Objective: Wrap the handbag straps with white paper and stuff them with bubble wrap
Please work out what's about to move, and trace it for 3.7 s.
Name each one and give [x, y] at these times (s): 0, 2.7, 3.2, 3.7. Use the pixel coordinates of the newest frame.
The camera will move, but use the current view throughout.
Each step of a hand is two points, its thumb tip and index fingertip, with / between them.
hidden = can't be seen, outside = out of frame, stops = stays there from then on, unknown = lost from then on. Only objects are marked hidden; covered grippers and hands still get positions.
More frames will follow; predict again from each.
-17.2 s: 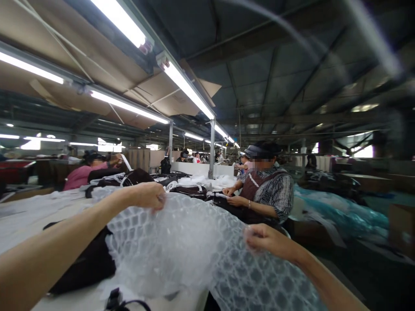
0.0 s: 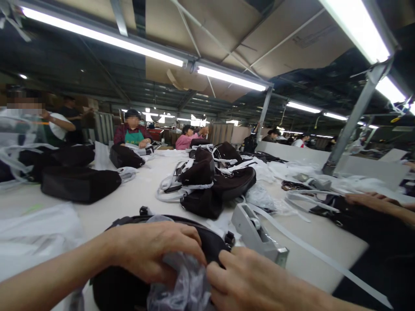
clear bubble wrap sheet: [180, 281] [126, 263] [129, 260] [137, 265]
black zippered handbag: [159, 272] [150, 275] [149, 266] [156, 279]
right hand: [215, 290]/[226, 300] [160, 252]/[148, 210] [154, 248]/[135, 234] outside

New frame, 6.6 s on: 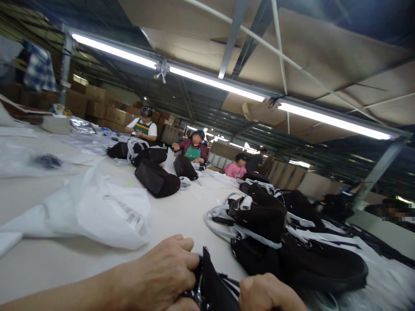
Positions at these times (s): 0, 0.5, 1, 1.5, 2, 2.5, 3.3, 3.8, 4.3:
black zippered handbag: [207, 292] [187, 300] [200, 307] outside [220, 301] [202, 255] [214, 253] [224, 251] [236, 256]
left hand: outside/[175, 298] [214, 289]/[209, 279] [199, 277]/[236, 281] [238, 265]/[228, 261] [160, 221]/[147, 233] unknown

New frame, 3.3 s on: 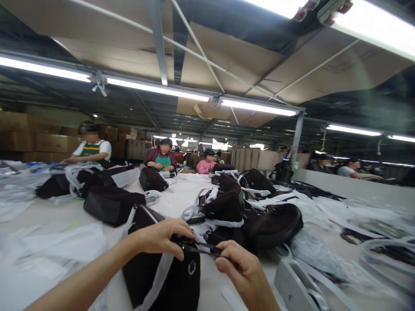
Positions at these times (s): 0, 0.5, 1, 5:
black zippered handbag: [162, 268] [171, 261] [181, 260] [149, 259]
left hand: [191, 260]/[198, 242] [211, 272]/[214, 262] [220, 272]/[220, 272] [221, 256]/[229, 263]
right hand: [216, 260]/[220, 272] [241, 268]/[241, 284] [260, 255]/[255, 244] [250, 261]/[242, 256]

